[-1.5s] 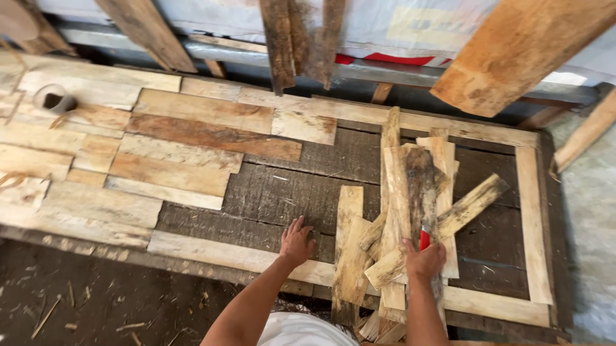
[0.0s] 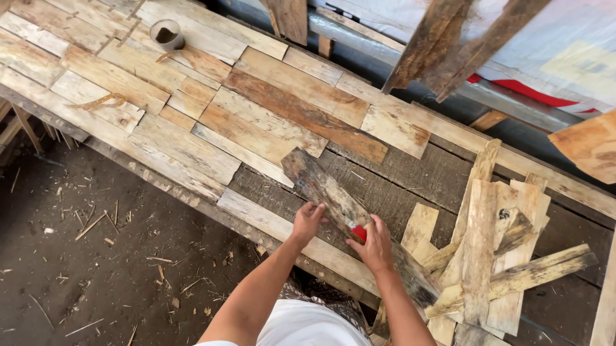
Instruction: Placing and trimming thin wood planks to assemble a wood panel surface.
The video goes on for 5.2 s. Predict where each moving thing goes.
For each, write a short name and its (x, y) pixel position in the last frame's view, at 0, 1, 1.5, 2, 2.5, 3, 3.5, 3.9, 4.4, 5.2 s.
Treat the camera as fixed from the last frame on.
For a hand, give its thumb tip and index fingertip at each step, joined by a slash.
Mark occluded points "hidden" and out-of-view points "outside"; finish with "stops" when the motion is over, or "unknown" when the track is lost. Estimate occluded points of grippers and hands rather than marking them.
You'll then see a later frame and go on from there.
red utility knife: (358, 232) (318, 215) (315, 217) (311, 214) (310, 215) (312, 215) (323, 215) (335, 219) (339, 226) (398, 248)
dark gray mottled plank: (354, 223) (323, 213) (322, 214) (320, 213) (320, 212) (320, 212) (318, 211) (315, 212) (316, 213) (306, 210)
left hand: (322, 204)/(325, 206) (278, 198)/(272, 202) (274, 211)/(263, 193) (273, 214)/(263, 193) (274, 213)/(264, 193) (275, 214)/(264, 193) (279, 212)/(267, 192) (279, 213)/(267, 192) (280, 215)/(268, 194) (337, 234)/(337, 212)
right hand: (346, 242)/(366, 229) (313, 225)/(326, 211) (307, 229)/(322, 213) (304, 226)/(320, 211) (303, 226)/(320, 212) (306, 224)/(321, 211) (322, 218)/(332, 210) (338, 226)/(344, 215) (342, 230)/(349, 223) (395, 249)/(404, 244)

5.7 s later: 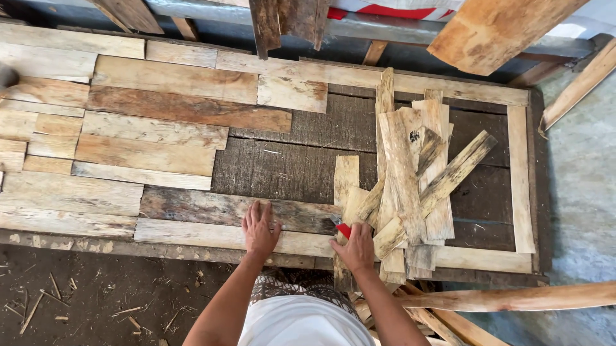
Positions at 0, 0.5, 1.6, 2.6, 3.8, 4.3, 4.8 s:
red utility knife: (344, 230) (349, 230) (399, 208) (462, 186) (358, 177) (411, 190) (443, 191)
dark gray mottled plank: (241, 210) (239, 209) (195, 208) stops
tan wood plank: (402, 178) (402, 178) (405, 178) (404, 176) (309, 216) stops
narrow yellowish speckled plank: (438, 190) (432, 183) (438, 176) (431, 177) (329, 191) stops
left hand: (280, 223)/(267, 201) (278, 222)/(265, 200) (297, 214)/(286, 195) (410, 184)/(386, 179) (326, 227)/(325, 248) (346, 189)/(346, 195) (364, 184)/(360, 182)
right hand: (330, 242)/(352, 228) (346, 237)/(361, 229) (393, 207)/(399, 208) (455, 185)/(459, 187) (355, 183)/(356, 181) (402, 187)/(407, 193) (434, 189)/(440, 199)

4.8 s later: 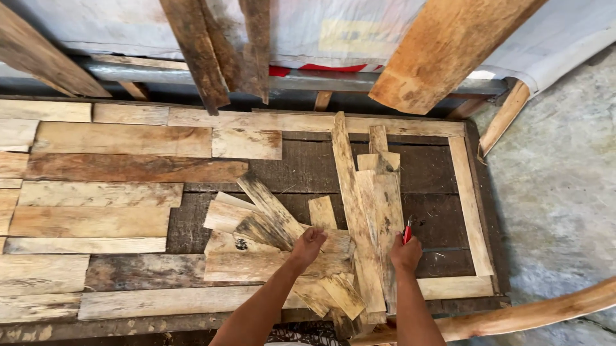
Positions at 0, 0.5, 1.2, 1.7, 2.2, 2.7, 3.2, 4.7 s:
red utility knife: (407, 233) (420, 232) (423, 228) (430, 223) (416, 219) (367, 221) (309, 255) (312, 240)
wide pale plank with dark stain: (388, 235) (398, 236) (401, 235) (405, 231) (388, 225) (336, 222) (303, 242) (291, 234)
long narrow pointed plank: (353, 207) (368, 206) (372, 211) (373, 211) (367, 227) (302, 240) (264, 274) (238, 271)
left hand: (326, 235)/(323, 231) (367, 228)/(350, 218) (371, 228)/(356, 223) (370, 232)/(358, 223) (369, 242)/(370, 241) (338, 237)/(345, 244) (252, 274)/(276, 275) (285, 289)/(276, 245)
right hand: (398, 231)/(406, 241) (410, 230)/(414, 236) (408, 231)/(416, 234) (414, 229)/(422, 231) (404, 228)/(412, 225) (357, 233)/(364, 217) (306, 273)/(311, 266) (304, 251)/(315, 237)

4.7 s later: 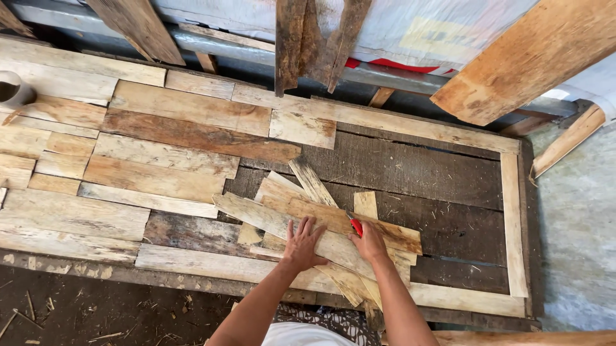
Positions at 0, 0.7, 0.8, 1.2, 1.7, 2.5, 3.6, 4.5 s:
red utility knife: (356, 226) (361, 212) (359, 215) (356, 220) (338, 224) (359, 214) (377, 203) (392, 204)
wide pale plank with dark stain: (337, 217) (338, 222) (340, 224) (336, 228) (330, 228) (355, 221) (355, 227) (369, 211)
long narrow pointed plank: (308, 235) (310, 233) (312, 232) (298, 224) (254, 194) stops
left hand: (329, 266)/(324, 224) (340, 263)/(332, 224) (343, 264)/(334, 224) (346, 265)/(338, 230) (349, 259)/(344, 242) (338, 238)/(334, 236) (336, 238)/(330, 239) (359, 218)/(360, 226)
right hand: (348, 235)/(359, 223) (354, 219)/(365, 215) (353, 221)/(363, 216) (353, 226)/(358, 220) (336, 238)/(337, 227) (354, 225)/(359, 214) (372, 216)/(374, 213) (382, 215)/(382, 213)

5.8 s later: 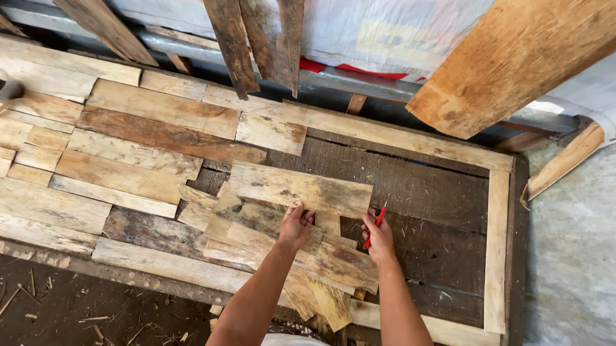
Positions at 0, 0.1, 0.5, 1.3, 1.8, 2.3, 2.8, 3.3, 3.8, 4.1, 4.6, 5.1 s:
red utility knife: (377, 223) (378, 221) (391, 224) (403, 229) (407, 212) (415, 200) (415, 191) (414, 180) (418, 187) (417, 186) stops
wide pale plank with dark stain: (302, 189) (305, 191) (320, 191) (339, 190) (346, 173) (356, 161) (353, 160) stops
left hand: (299, 203)/(300, 208) (302, 204)/(303, 207) (299, 207)/(301, 201) (314, 201)/(320, 199) (325, 186)/(318, 181) (327, 183)/(317, 162) (328, 184)/(322, 159) (329, 183)/(321, 159) (329, 183)/(322, 159) (329, 182)/(322, 158) (332, 180)/(329, 150) (344, 166)/(335, 142)
right hand: (367, 215)/(367, 213) (364, 216)/(367, 214) (379, 217)/(382, 217) (392, 219)/(397, 215) (397, 204)/(402, 202) (403, 192)/(408, 191) (404, 185)/(409, 184) (403, 179)/(412, 176) stops

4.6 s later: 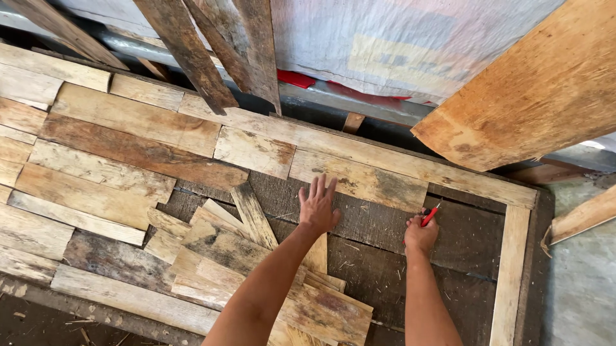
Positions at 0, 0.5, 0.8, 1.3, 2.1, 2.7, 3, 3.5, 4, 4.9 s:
red utility knife: (429, 216) (428, 216) (427, 216) (426, 215) (423, 214) (429, 222) (429, 223) (433, 223) (431, 221) (433, 197)
left hand: (334, 212)/(332, 177) (348, 195)/(340, 167) (348, 195)/(341, 166) (347, 194)/(340, 166) (347, 193)/(338, 165) (348, 194)/(340, 165) (349, 193)/(340, 165) (352, 189)/(342, 165) (407, 203)/(410, 181) (410, 200)/(407, 178)
right hand: (418, 215)/(421, 208) (417, 214)/(421, 208) (417, 214)/(421, 208) (417, 212)/(418, 211) (414, 212)/(417, 210) (419, 214)/(430, 208) (422, 215)/(433, 209) (426, 218)/(438, 209) (426, 216)/(436, 207) (430, 205)/(445, 189)

